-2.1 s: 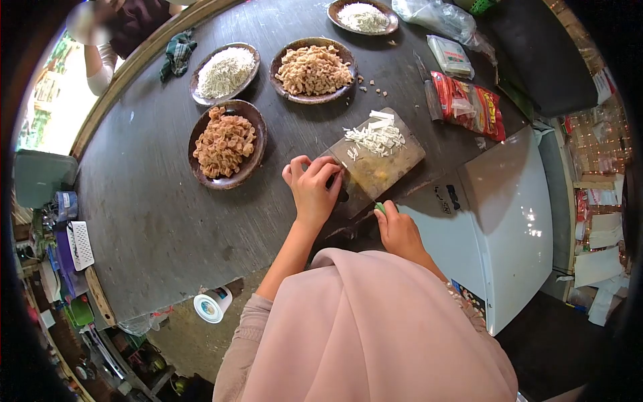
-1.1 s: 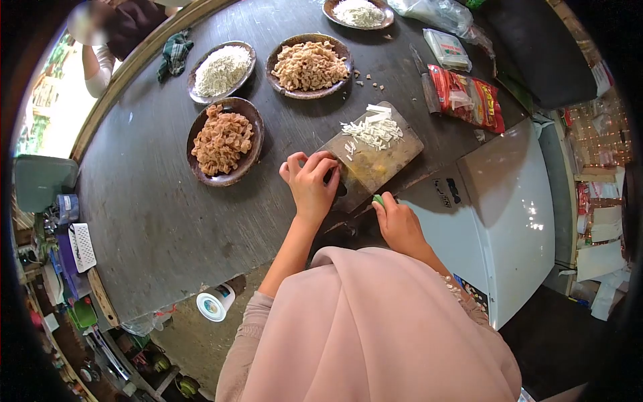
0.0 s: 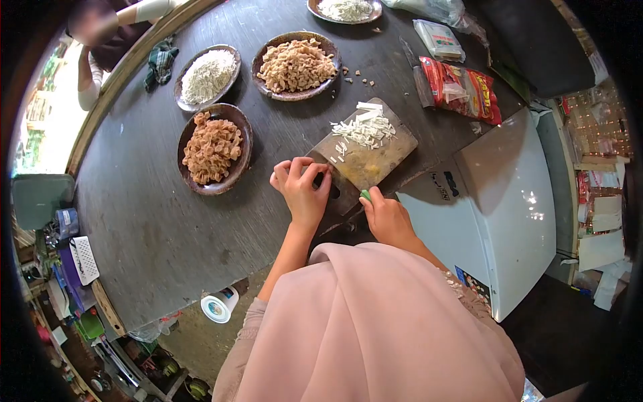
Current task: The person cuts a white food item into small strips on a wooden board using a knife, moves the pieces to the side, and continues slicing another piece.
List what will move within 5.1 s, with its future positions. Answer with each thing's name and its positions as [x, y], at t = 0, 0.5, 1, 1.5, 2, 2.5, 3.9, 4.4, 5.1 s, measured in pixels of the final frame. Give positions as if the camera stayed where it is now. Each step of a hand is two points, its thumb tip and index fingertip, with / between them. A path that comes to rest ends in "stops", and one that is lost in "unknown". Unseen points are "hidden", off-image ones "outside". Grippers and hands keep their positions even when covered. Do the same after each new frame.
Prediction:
green-handled knife: [347, 178] [384, 154] [415, 138] [417, 118] [377, 161] [385, 143] [375, 169] [374, 171] [386, 158]
long white food strip: hidden hidden [363, 107] [367, 106] [313, 177] [351, 152] [350, 161] [348, 162] [351, 157]
left hand: [326, 172]/[324, 170] [345, 158]/[345, 153] [363, 108]/[361, 100] [361, 113]/[359, 107] [314, 190]/[309, 193] [355, 163]/[349, 168] [342, 173]/[341, 170] [325, 174]/[323, 173] [344, 169]/[340, 167]
right hand: [362, 200]/[373, 201] [397, 183]/[407, 190] [429, 162]/[433, 170] [437, 139]/[439, 143] [404, 166]/[405, 158] [412, 150]/[414, 146] [402, 185]/[408, 182] [401, 190]/[408, 187] [410, 178]/[416, 179]

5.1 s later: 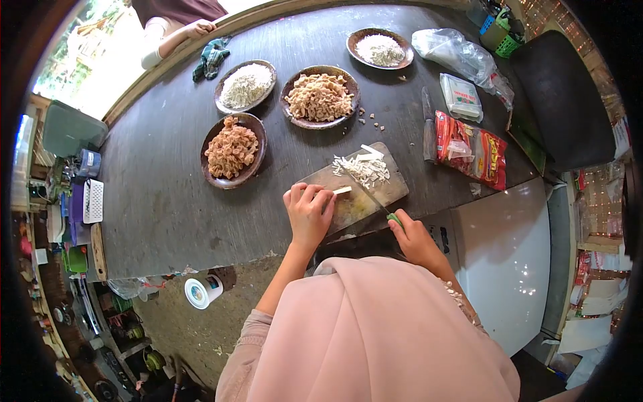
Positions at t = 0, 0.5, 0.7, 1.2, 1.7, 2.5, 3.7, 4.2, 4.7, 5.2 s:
green-handled knife: [374, 198] [373, 207] [375, 204] [372, 203] [368, 204] [361, 208] [345, 201] stops
long white food strip: [342, 190] [341, 191] [340, 189] [337, 197] [331, 196] [331, 195] hidden [330, 197] stops
left hand: [333, 198]/[329, 196] [343, 195]/[340, 186] [341, 193]/[338, 186] [332, 199]/[328, 194] stops
right hand: [390, 221]/[397, 223] [392, 228]/[395, 222] [391, 225]/[396, 220] [390, 218]/[396, 219] [386, 217]/[395, 220] [376, 225]/[386, 227] [364, 223]/[375, 222] stops

